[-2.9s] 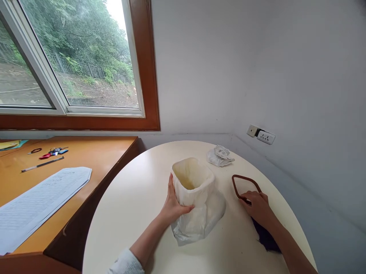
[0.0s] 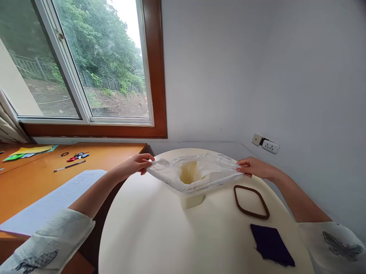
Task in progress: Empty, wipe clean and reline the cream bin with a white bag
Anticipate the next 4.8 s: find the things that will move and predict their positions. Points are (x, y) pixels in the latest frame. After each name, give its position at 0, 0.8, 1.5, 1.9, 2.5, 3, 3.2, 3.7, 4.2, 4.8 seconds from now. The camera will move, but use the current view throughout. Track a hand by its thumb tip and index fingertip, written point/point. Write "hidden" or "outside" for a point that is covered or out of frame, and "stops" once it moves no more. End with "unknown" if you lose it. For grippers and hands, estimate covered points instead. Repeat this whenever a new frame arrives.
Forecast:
white plastic bin liner: (194, 174) (194, 174) (191, 175) (193, 152) (183, 153) (160, 143) (150, 144) (151, 162) (151, 188) (151, 190)
left hand: (154, 163)/(154, 164) (150, 167)/(153, 168) (147, 157)/(151, 157) (154, 143)/(159, 135) (176, 140)/(176, 139) (144, 120)/(148, 119) (116, 130)/(117, 128) (118, 174)/(117, 174) (127, 193)/(129, 190) (164, 194)/(162, 181)
right hand: (236, 171)/(238, 174) (246, 176)/(252, 175) (238, 173)/(238, 176) (230, 132)/(230, 135) (188, 128)/(182, 132) (181, 171)/(181, 167) (191, 153)/(190, 154) (190, 144)/(192, 139) (197, 147)/(202, 139) (228, 149)/(228, 144)

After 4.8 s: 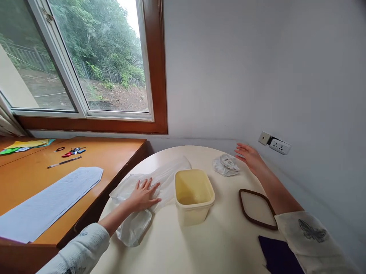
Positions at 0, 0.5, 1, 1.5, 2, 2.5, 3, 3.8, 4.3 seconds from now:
cream plastic bin: (194, 196) (194, 196) (196, 198) (192, 180) (191, 177) stops
bundled white plastic bag: (226, 165) (227, 166) (231, 168) (233, 194) (217, 227) (215, 232) (215, 230) (213, 224) (218, 232)
left hand: (161, 199)/(160, 183) (162, 184)/(156, 172) (190, 211)/(194, 197) (187, 186)/(190, 180) (199, 217)/(207, 213) (211, 224)/(215, 216) (215, 220)/(213, 209) (210, 209)/(209, 212) (211, 207)/(204, 219)
right hand: (236, 150)/(235, 144) (230, 165)/(229, 160) (235, 154)/(233, 154) (235, 178)/(233, 174) (226, 264)/(210, 253) (223, 219)/(227, 227) (218, 218)/(217, 218) (215, 218)/(215, 217) (224, 217)/(220, 222)

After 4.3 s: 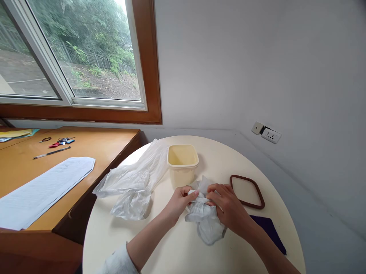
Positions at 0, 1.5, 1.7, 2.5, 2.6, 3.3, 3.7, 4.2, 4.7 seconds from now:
bundled white plastic bag: (206, 211) (210, 208) (212, 207) (215, 210) (215, 210) (213, 214) (211, 212) (211, 210) (211, 208)
left hand: (201, 190)/(194, 201) (209, 193)/(204, 201) (214, 203)/(207, 200) (206, 209)/(211, 206) (206, 209)/(210, 205) (216, 208)/(221, 200) (210, 213)/(217, 200) (209, 211)/(211, 201) (210, 208)/(220, 202)
right hand: (213, 199)/(209, 203) (213, 209)/(218, 209) (218, 205)/(221, 207) (223, 208)/(219, 211) (225, 205)/(219, 211) (220, 209)/(223, 211) (219, 209)/(223, 211) (221, 209)/(221, 211) (222, 209)/(223, 210)

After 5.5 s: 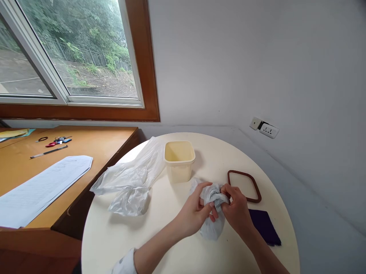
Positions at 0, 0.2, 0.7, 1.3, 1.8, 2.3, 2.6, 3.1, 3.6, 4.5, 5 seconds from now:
bundled white plastic bag: (211, 205) (211, 206) (211, 202) (212, 195) (207, 196) (205, 191) (207, 192) (208, 213) (200, 217) (201, 213) (201, 221)
left hand: (217, 201)/(214, 187) (214, 195)/(210, 181) (209, 197)/(213, 186) (212, 199)/(220, 208) (207, 194)/(213, 184) (209, 205)/(212, 178) (209, 207)/(211, 175) (206, 206)/(205, 180) (187, 204)/(191, 198) (183, 204)/(188, 210) (185, 230)/(189, 214)
right hand: (227, 204)/(227, 201) (226, 203)/(224, 197) (219, 200)/(214, 186) (216, 199)/(212, 194) (218, 193)/(214, 182) (214, 209)/(210, 192) (218, 192)/(216, 196) (210, 188)/(208, 191) (220, 214)/(218, 209) (219, 202)/(210, 196) (217, 206)/(215, 213)

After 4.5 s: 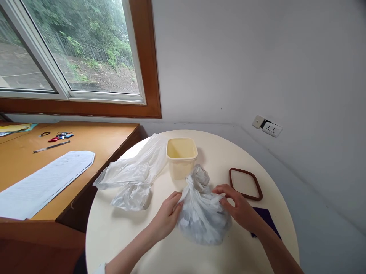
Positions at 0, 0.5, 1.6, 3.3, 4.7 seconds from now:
bundled white plastic bag: (203, 209) (203, 217) (216, 128) (180, 142) (178, 145)
left hand: (186, 200)/(191, 206) (188, 225)/(191, 210) (203, 118)/(205, 118) unknown
right hand: (222, 199)/(213, 193) (220, 203)/(218, 210) (232, 111)/(229, 114) (191, 137)/(185, 130) (183, 149)/(180, 145)

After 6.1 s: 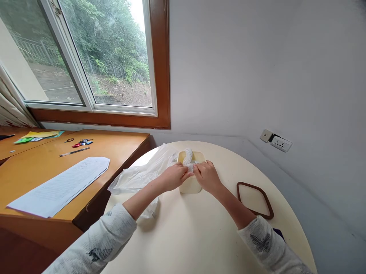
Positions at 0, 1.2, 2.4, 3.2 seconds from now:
bundled white plastic bag: (189, 164) (194, 163) (194, 163) (192, 149)
left hand: (195, 173)/(185, 180) (192, 161)/(188, 163) (188, 150)/(186, 151) (172, 143)/(169, 145)
right hand: (195, 166)/(196, 175) (200, 152)/(201, 157) (199, 149)/(199, 152) (216, 142)/(216, 145)

